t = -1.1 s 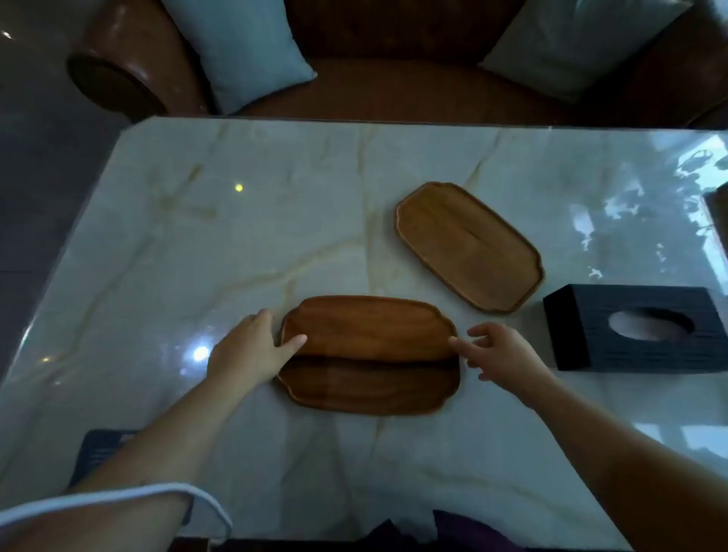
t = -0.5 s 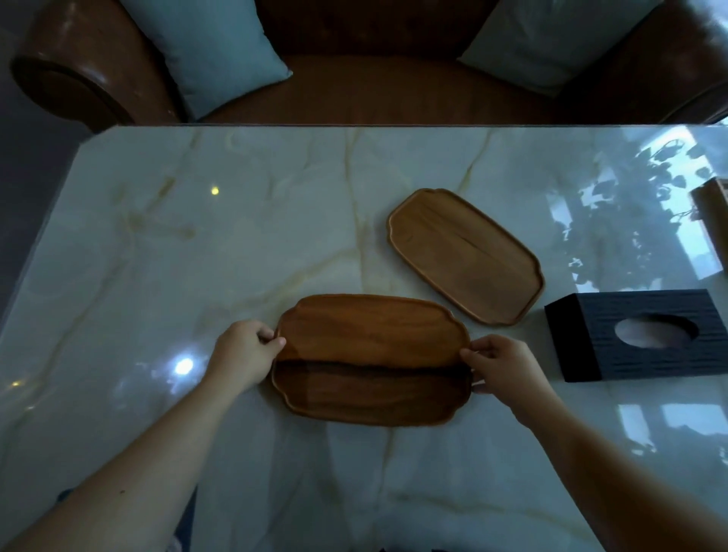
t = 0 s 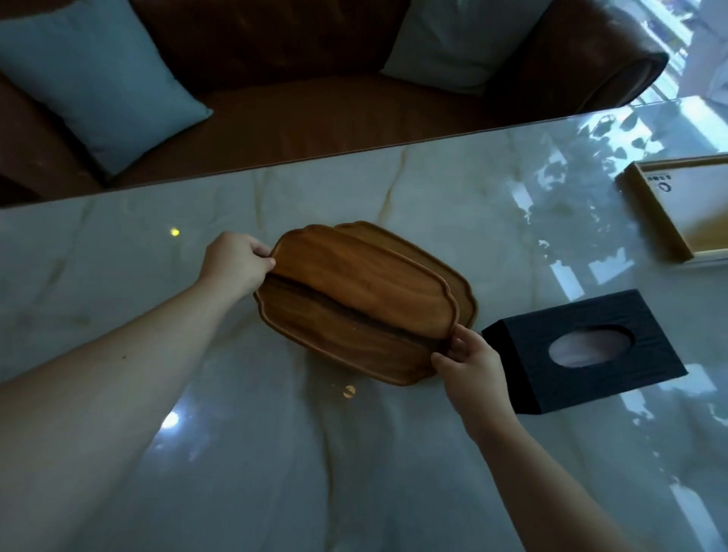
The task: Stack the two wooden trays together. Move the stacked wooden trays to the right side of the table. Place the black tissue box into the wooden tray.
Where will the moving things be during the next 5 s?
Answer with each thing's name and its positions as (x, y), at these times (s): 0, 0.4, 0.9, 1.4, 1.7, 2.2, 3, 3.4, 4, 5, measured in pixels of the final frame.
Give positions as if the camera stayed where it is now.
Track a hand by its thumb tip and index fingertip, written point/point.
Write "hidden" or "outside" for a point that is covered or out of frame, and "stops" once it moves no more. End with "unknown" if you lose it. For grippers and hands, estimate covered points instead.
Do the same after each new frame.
wooden tray with dark stripe: (356, 304) (388, 292) (391, 292) (365, 306) (341, 327) (450, 338) outside outside outside outside
left hand: (276, 259)/(272, 252) (314, 244)/(316, 239) (319, 243)/(320, 237) (290, 263)/(283, 267) (233, 307)/(225, 312) (319, 333)/(305, 372) (694, 303)/(680, 326) outside outside outside/(712, 279)
right hand: (435, 357)/(438, 327) (435, 338)/(465, 315) (433, 339)/(467, 326) (449, 341)/(441, 325) (453, 344)/(445, 321) (593, 329)/(572, 313) outside outside outside outside

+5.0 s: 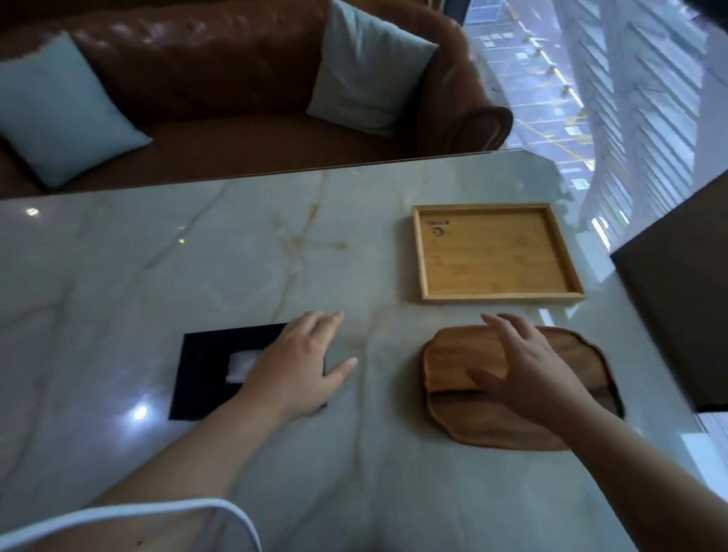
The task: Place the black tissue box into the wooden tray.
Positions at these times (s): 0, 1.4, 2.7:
black tissue box: (241, 371) (347, 304) (488, 248)
left hand: (356, 359)/(338, 315) (307, 349)/(307, 267) (467, 277)/(462, 209)
right hand: (466, 374)/(481, 315) (377, 344)/(367, 262) (517, 280)/(499, 207)

